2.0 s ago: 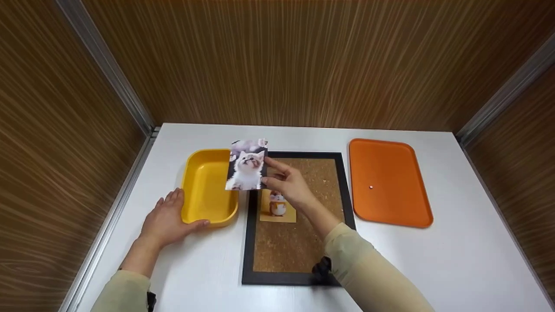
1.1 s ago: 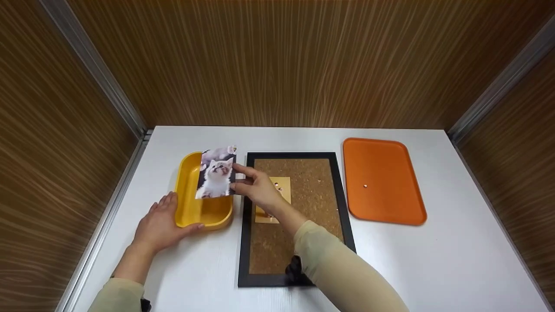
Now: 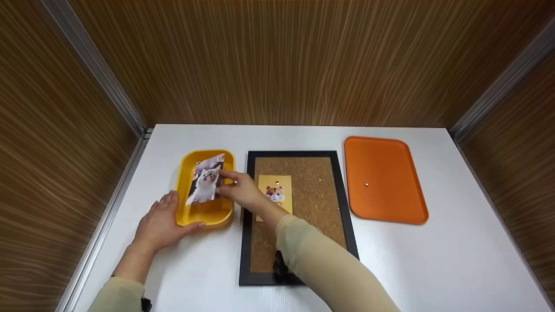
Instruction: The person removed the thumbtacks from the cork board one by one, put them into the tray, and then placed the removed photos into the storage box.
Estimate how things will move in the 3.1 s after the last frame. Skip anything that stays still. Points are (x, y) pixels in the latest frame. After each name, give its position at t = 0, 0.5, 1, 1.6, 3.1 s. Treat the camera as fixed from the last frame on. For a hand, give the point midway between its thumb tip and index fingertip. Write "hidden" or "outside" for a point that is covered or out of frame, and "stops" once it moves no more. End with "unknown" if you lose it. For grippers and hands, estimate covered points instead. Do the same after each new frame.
white kitten photo: (206, 180) (200, 185) (198, 190) (199, 191) (207, 192)
right hand: (223, 177) (216, 183) (213, 188) (213, 189) (228, 175)

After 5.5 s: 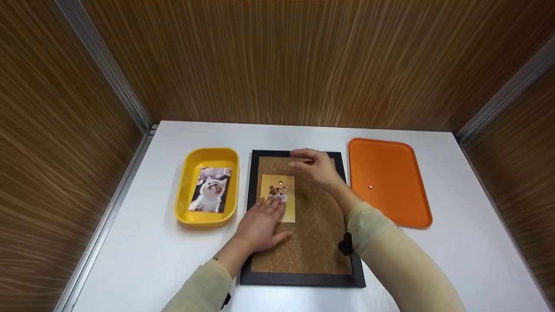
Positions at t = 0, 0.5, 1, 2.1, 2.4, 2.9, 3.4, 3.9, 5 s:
right hand: (296, 157) (294, 162) (294, 166) (286, 176) (285, 178) stops

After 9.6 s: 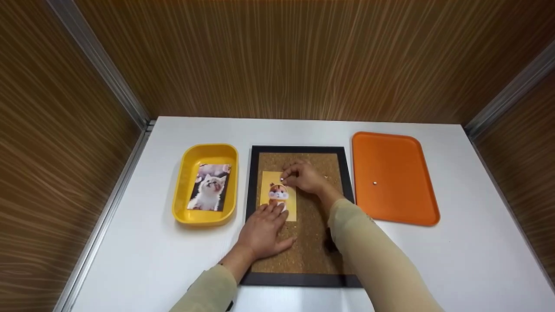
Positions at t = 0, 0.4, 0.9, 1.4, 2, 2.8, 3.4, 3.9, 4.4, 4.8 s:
small metal thumbtack: (282, 179) (282, 179) (282, 179) (282, 180) (282, 180) (285, 174) (291, 163) (296, 156) (313, 153) (333, 150)
right hand: (288, 178) (287, 178) (288, 178) (288, 178) (289, 177) (291, 172) (296, 161) (302, 155) (320, 152) (340, 149)

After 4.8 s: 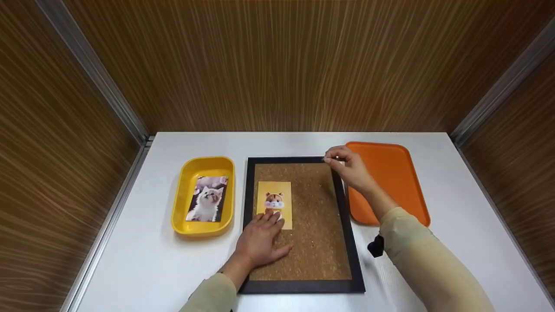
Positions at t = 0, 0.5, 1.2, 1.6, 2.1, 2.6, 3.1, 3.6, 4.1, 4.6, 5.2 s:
small metal thumbtack: (324, 159) (350, 159) (371, 169) (377, 175) (381, 182) (381, 186) (380, 188) (378, 189) (378, 189) (378, 189) hidden
right hand: (331, 158) (356, 158) (377, 167) (383, 172) (386, 179) (388, 181) (387, 183) (387, 183) (386, 179) (379, 168) (350, 159)

